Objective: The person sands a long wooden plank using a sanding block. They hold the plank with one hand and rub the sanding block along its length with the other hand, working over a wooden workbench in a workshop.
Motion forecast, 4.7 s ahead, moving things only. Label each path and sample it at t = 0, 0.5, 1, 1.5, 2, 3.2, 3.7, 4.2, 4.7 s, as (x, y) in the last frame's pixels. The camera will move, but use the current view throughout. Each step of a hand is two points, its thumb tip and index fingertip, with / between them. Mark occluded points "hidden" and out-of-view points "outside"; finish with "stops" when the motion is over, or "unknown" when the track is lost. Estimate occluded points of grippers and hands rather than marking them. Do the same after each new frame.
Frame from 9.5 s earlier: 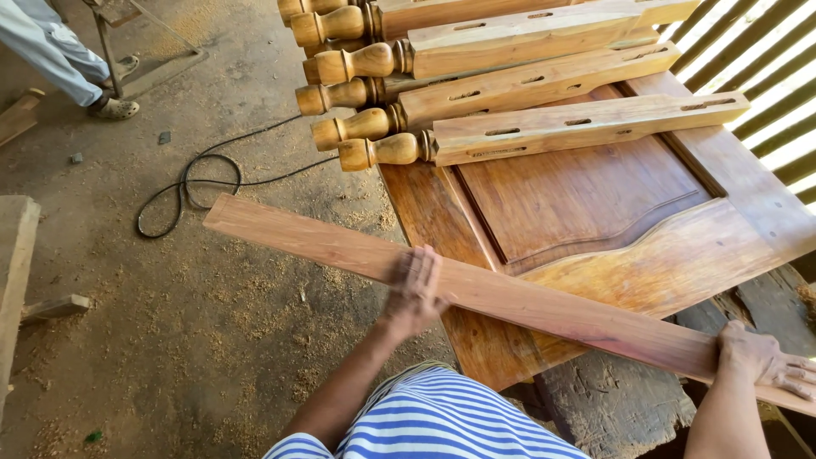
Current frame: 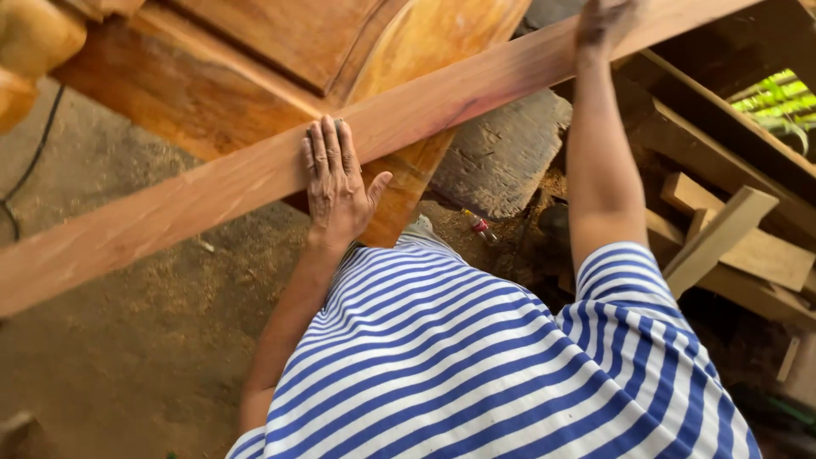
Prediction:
long reddish wooden plank: hidden (469, 95) (467, 97) (468, 99) (479, 100) (479, 101) (490, 97) (487, 101) (481, 106)
small dark sanding block: (326, 135) (341, 150) (339, 136) (363, 132) (670, 14) (569, 70) (433, 138) (446, 122) (572, 88)
left hand: (385, 175)/(335, 126) (385, 176)/(343, 122) (269, 129)/(266, 88) (296, 125)/(285, 104) (333, 114)/(314, 103) (305, 126)/(300, 122) (314, 129)/(311, 128) (337, 131)/(329, 121) (326, 136)/(318, 127)

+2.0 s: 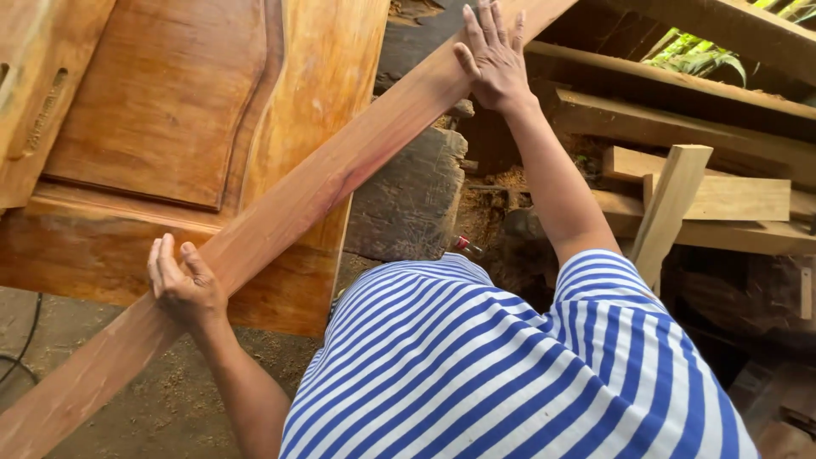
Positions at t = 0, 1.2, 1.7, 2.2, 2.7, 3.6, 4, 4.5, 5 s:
long reddish wooden plank: (338, 166) (340, 166) (345, 160) (334, 172) (335, 176) (346, 185) (337, 194) (333, 190) (327, 196)
small dark sanding block: (482, 28) (403, 115) (293, 226) (311, 200) (416, 127) (487, 70) (372, 151) (433, 79) (346, 171)
left hand: (183, 242)/(166, 235) (162, 262)/(157, 259) (181, 256)/(180, 254) (201, 252)/(190, 245) (192, 259)/(183, 252) (192, 273)/(183, 269) (205, 263)/(190, 257) (220, 258)/(191, 246) (219, 254)/(192, 244)
right hand: (444, 53)/(456, 10) (385, 159)/(394, 98) (302, 277)/(284, 216) (305, 246)/(311, 188) (388, 161)/(402, 109) (456, 92)/(470, 51) (351, 189)/(360, 132) (411, 109)/(419, 63) (329, 218)/(349, 155)

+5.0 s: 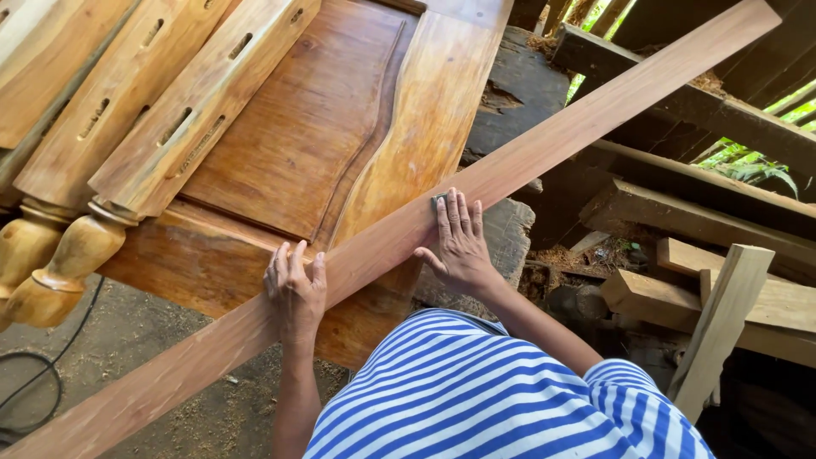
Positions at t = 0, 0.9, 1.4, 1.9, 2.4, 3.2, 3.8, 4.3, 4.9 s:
long reddish wooden plank: (421, 223) (418, 222) (409, 213) (414, 202) (397, 204) (401, 224) (406, 221) (416, 214) (399, 224)
small dark sanding block: (445, 204) (424, 215) (534, 119) (501, 133) (422, 182) (460, 183) (540, 138) (562, 113) (455, 177)
left hand: (322, 255)/(301, 242) (318, 252)/(301, 240) (312, 246)/(296, 234) (310, 240)/(294, 235) (308, 236)/(293, 232) (318, 242)/(300, 231) stops
right hand: (421, 242)/(450, 191) (409, 256)/(429, 204) (490, 128)/(533, 104) (476, 157)/(498, 120) (409, 221)/(427, 169) (433, 219)/(468, 170) (506, 153)/(542, 121) (531, 124)/(554, 97) (438, 211)/(452, 162)

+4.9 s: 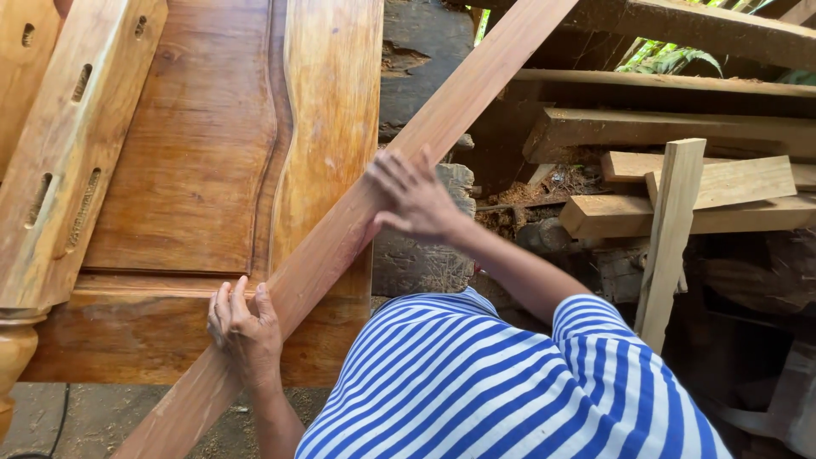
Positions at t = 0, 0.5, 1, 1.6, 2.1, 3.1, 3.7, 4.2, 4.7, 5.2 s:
long reddish wooden plank: (342, 236) (354, 225) (360, 228) (350, 254) (360, 247) (351, 251) (356, 241) (355, 227) (349, 233) (356, 228)
small dark sanding block: (383, 172) (409, 150) (437, 112) (361, 234) (450, 156) (395, 214) (421, 168) (441, 132) (385, 206) (475, 74)
left hand: (263, 286)/(242, 279) (260, 290)/(242, 283) (258, 300)/(241, 294) (263, 304)/(244, 297) (268, 307)/(249, 299) (264, 305)/(246, 299) (265, 303)/(245, 297) (265, 293)/(245, 286) stops
right hand: (376, 213)/(376, 157) (388, 190)/(404, 140) (421, 143)/(421, 107) (368, 275)/(356, 223) (435, 177)/(442, 136) (397, 245)/(394, 196) (409, 197)/(415, 153) (436, 161)/(433, 121) (390, 238)/(385, 185) (442, 102)/(465, 71)

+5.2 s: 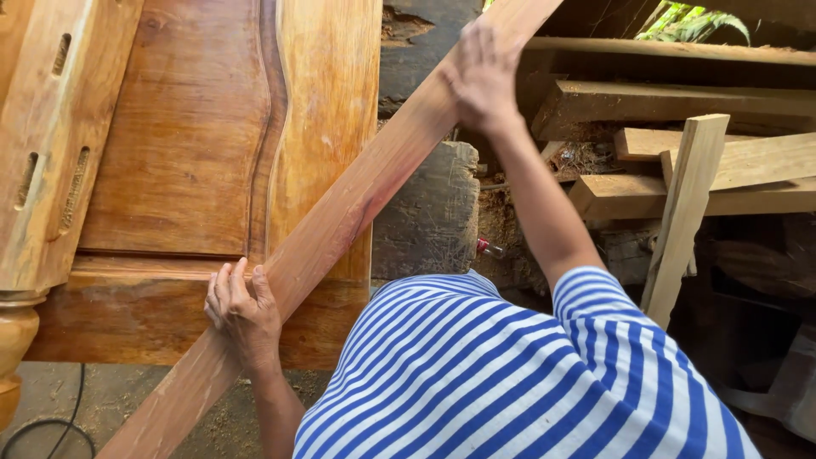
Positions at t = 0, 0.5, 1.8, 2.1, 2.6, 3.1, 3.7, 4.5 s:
long reddish wooden plank: (351, 207) (352, 198) (334, 211) (346, 189) (328, 205) (346, 186) (350, 188) (344, 195)
small dark sanding block: (474, 42) (413, 82) (380, 142) (407, 120) (365, 172) (468, 58) (415, 113) (436, 91)
right hand: (439, 73)/(464, 40) (400, 122)/(399, 80) (373, 181)/(376, 125) (398, 164)/(397, 112) (363, 225)/(357, 167) (450, 90)/(461, 45) (412, 139)/(404, 107) (434, 126)/(424, 81)

